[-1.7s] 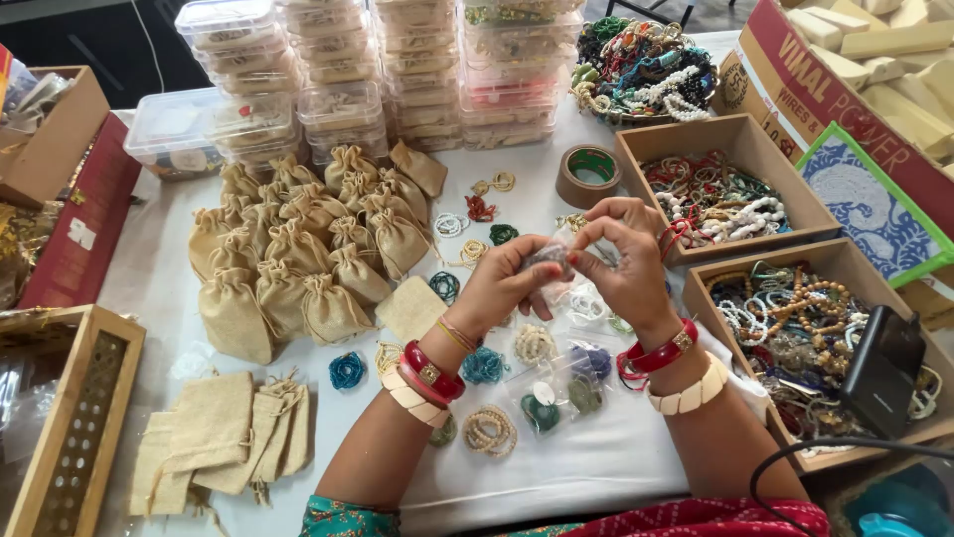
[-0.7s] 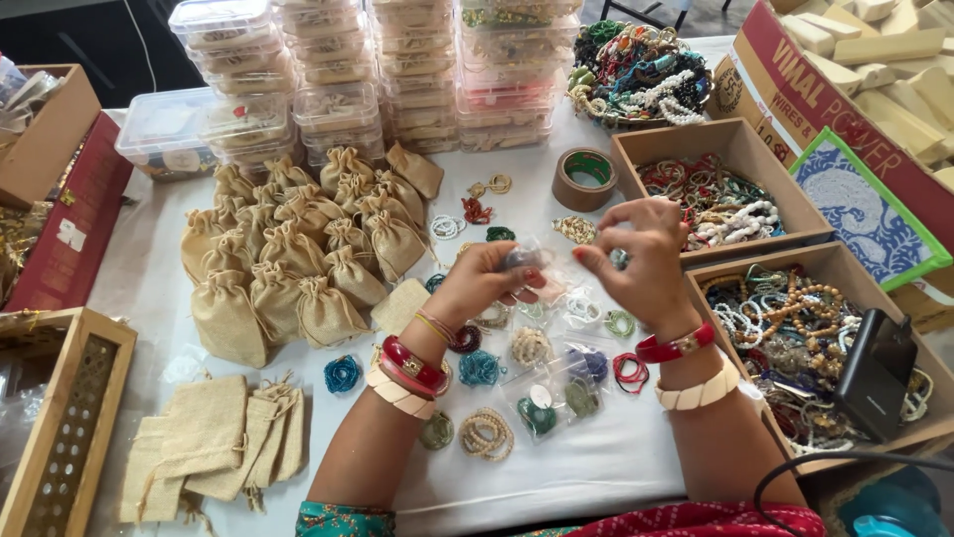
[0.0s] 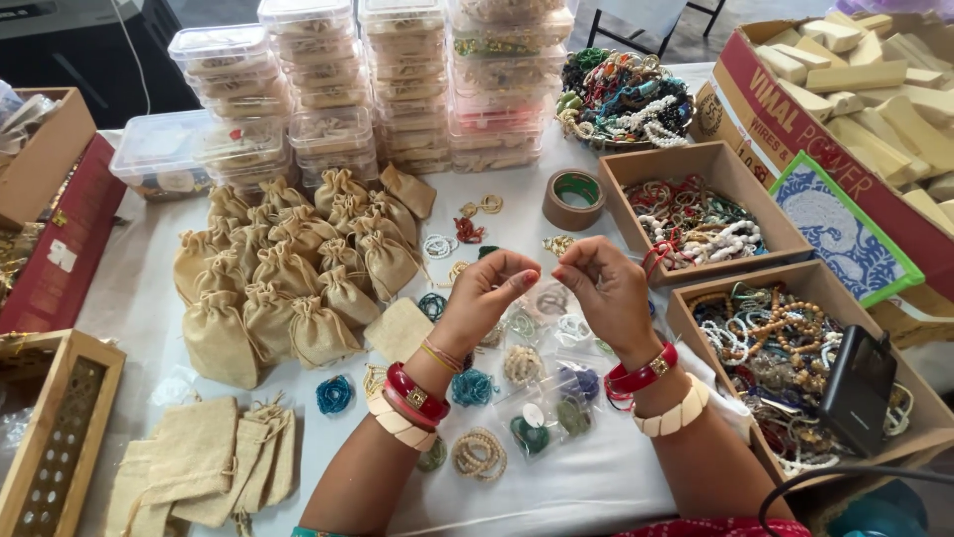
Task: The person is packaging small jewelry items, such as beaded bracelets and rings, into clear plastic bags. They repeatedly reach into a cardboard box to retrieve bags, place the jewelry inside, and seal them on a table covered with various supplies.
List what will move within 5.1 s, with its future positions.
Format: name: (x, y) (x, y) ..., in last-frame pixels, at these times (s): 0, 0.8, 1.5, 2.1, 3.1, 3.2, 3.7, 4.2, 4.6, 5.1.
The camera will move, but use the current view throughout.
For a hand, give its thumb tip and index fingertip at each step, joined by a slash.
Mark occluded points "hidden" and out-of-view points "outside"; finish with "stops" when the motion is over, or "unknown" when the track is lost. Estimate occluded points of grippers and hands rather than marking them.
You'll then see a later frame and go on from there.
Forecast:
small clear bag of grey beads: (549, 297) (537, 291) (536, 291) (533, 289) (533, 277) (534, 275) (539, 273) (534, 259) (520, 265) (522, 236)
left hand: (531, 275)/(535, 272) (526, 265)/(517, 265) (536, 280)/(528, 270) (531, 268)/(529, 269) (548, 278)/(532, 263) (543, 281)/(531, 270) (532, 274)/(529, 267) (523, 270)/(520, 253) (509, 269)/(509, 263) (505, 198)/(461, 160)
right hand: (557, 270)/(566, 260) (554, 267)/(556, 253) (548, 274)/(552, 269) (549, 271)/(557, 267) (551, 264)/(552, 264) (550, 263)/(553, 263) (552, 253)/(555, 255) (556, 249)/(558, 248) (668, 212)/(648, 204) (671, 208)/(642, 212)

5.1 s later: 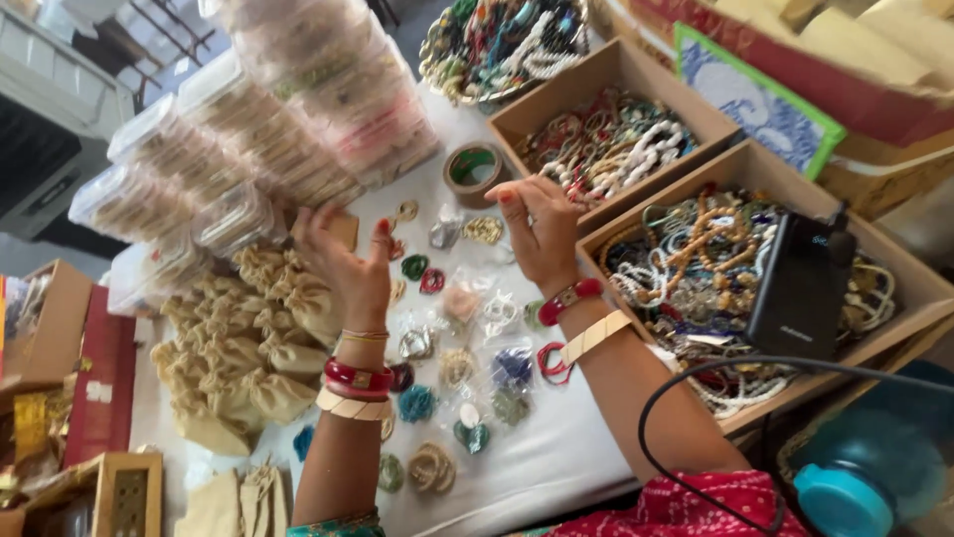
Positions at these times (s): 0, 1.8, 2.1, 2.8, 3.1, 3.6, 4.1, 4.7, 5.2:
small clear zip bag: hidden outside (72, 454) (401, 282) (410, 294) (416, 295) (413, 303) (409, 301) (350, 303)
left hand: (389, 223)/(334, 207) outside (84, 443)/(59, 433) (387, 267)/(404, 260) (397, 275)/(405, 261) (406, 280)/(420, 268) (435, 326)/(420, 266) (443, 323)/(431, 293) (377, 308)/(353, 284)

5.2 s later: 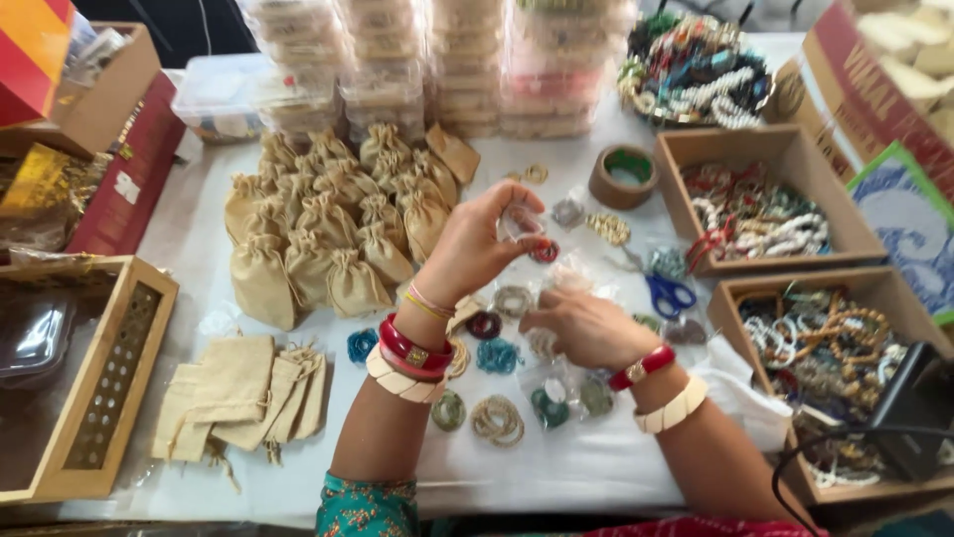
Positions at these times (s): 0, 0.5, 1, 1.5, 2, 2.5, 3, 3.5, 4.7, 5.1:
small clear zip bag: (520, 224) (534, 240) (554, 265) (555, 270) (566, 277) (562, 263) (568, 268) (568, 277) (574, 265) (570, 261)
cream beaded bracelet: (540, 342) (570, 266) (560, 266) (562, 275) (564, 278) (565, 274) (579, 271) (574, 280) (571, 263) (569, 263)
left hand: (546, 241)/(535, 207) (551, 265)/(545, 235) (565, 301)/(564, 271) (573, 292)/(570, 269) (582, 307)/(582, 284) (576, 286)/(591, 260) (593, 291)/(599, 270) (592, 292)/(601, 267) (578, 281)/(592, 247) (587, 273)/(588, 241)
right hand: (556, 351)/(527, 332) (580, 279)/(575, 263) (564, 273)/(555, 254) (576, 277)/(549, 256) (560, 282)/(561, 262) (556, 306)/(556, 256) (581, 271)/(577, 248) (572, 290)/(565, 265) (584, 250)/(591, 246) (575, 278)/(570, 257)

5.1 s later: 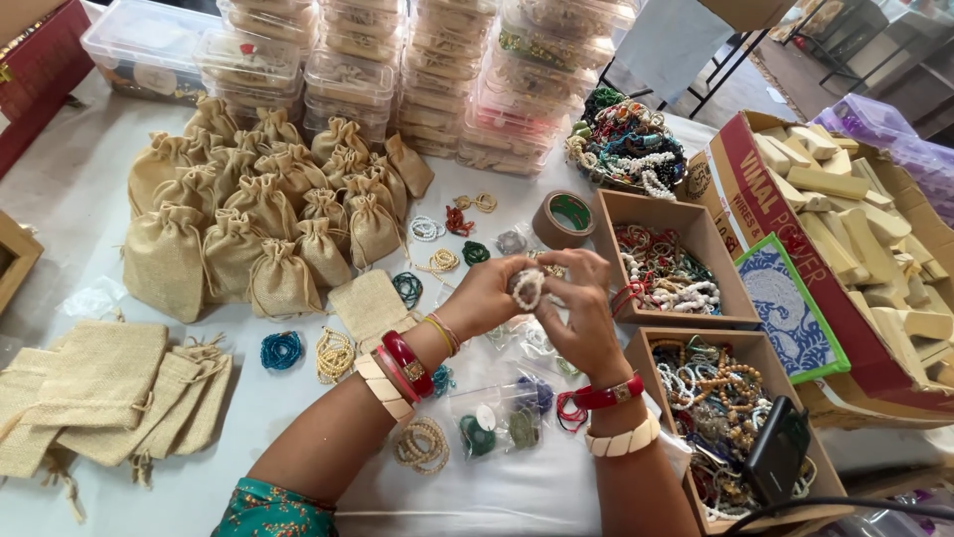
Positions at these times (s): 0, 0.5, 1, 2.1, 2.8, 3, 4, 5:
cream beaded bracelet: (528, 289) (525, 281) (529, 280) (524, 286) (523, 283) (524, 285) (528, 288) (534, 313)
left hand: (537, 302)/(541, 272) (538, 297)/(534, 273) (540, 299)/(535, 274) (543, 307)/(538, 276) (537, 293)/(541, 277) (538, 300)/(537, 273) (544, 300)/(544, 289) (544, 293)/(557, 290)
right hand: (534, 303)/(531, 283) (532, 287)/(542, 275) (547, 280)/(559, 279) (541, 293)/(543, 283) (526, 310)/(530, 283) (531, 301)/(541, 272) (547, 295)/(544, 280) (549, 300)/(551, 292)

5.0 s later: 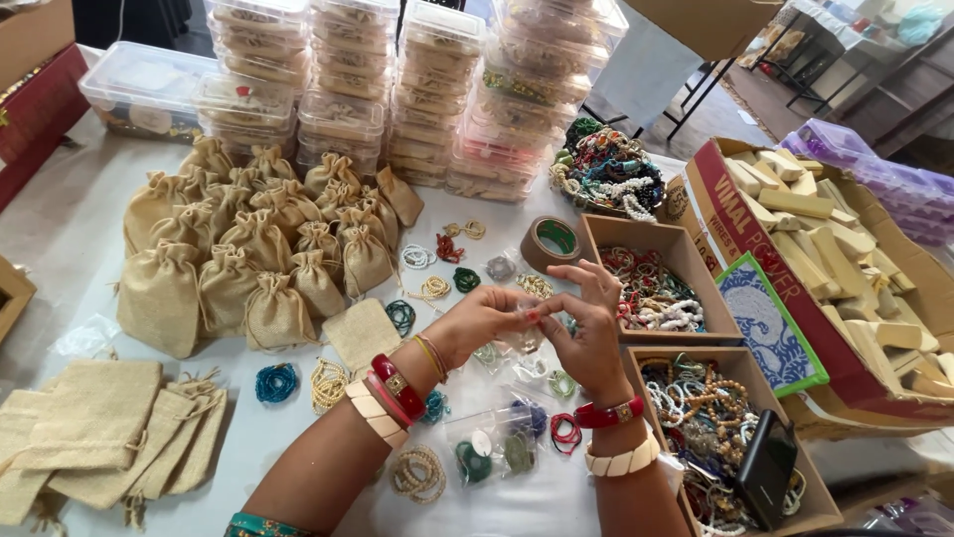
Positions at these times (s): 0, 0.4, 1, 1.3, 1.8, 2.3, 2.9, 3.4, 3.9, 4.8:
small clear zip bag: (523, 324) (519, 312) (512, 313) (520, 314) (516, 323) (510, 326) (516, 326) (518, 319) (519, 317) (513, 300)
cream beaded bracelet: (523, 331) (519, 316) (511, 319) (520, 318) (512, 331) (510, 331) (516, 329) (517, 322) (519, 321) (513, 302)
left hand: (533, 312)/(545, 308) (527, 292)/(532, 294) (521, 286)/(524, 289) (523, 291)/(522, 291) (518, 304)/(514, 298) (505, 305)/(510, 305) (515, 307)/(515, 300) (517, 295)/(513, 290) (528, 322)/(513, 300) (505, 305)/(501, 295)
right hand: (537, 318)/(538, 310) (539, 308)/(539, 296) (527, 312)/(533, 302) (539, 299)/(543, 287) (539, 305)/(541, 299) (525, 313)/(528, 308) (534, 307)/(537, 303) (535, 304)/(538, 299) (537, 298)/(541, 295) (539, 297)/(545, 293)

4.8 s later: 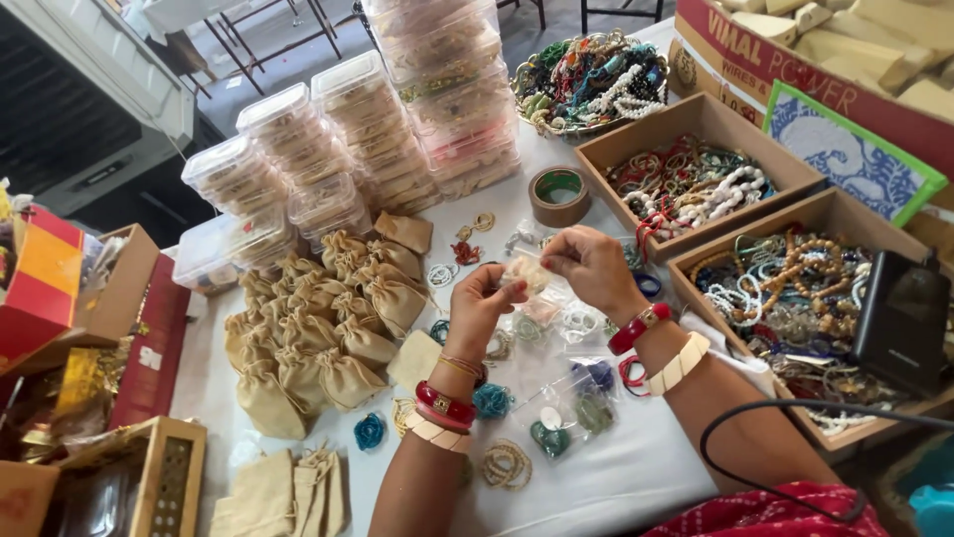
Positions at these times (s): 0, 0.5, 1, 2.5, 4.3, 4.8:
left hand: (521, 282)/(516, 274) (515, 271)/(519, 271) (528, 283)/(528, 273) (497, 268)/(478, 247) outside outside
right hand: (544, 262)/(549, 254) (546, 255)/(547, 249) (544, 253)/(544, 253) (577, 237)/(574, 234) unknown

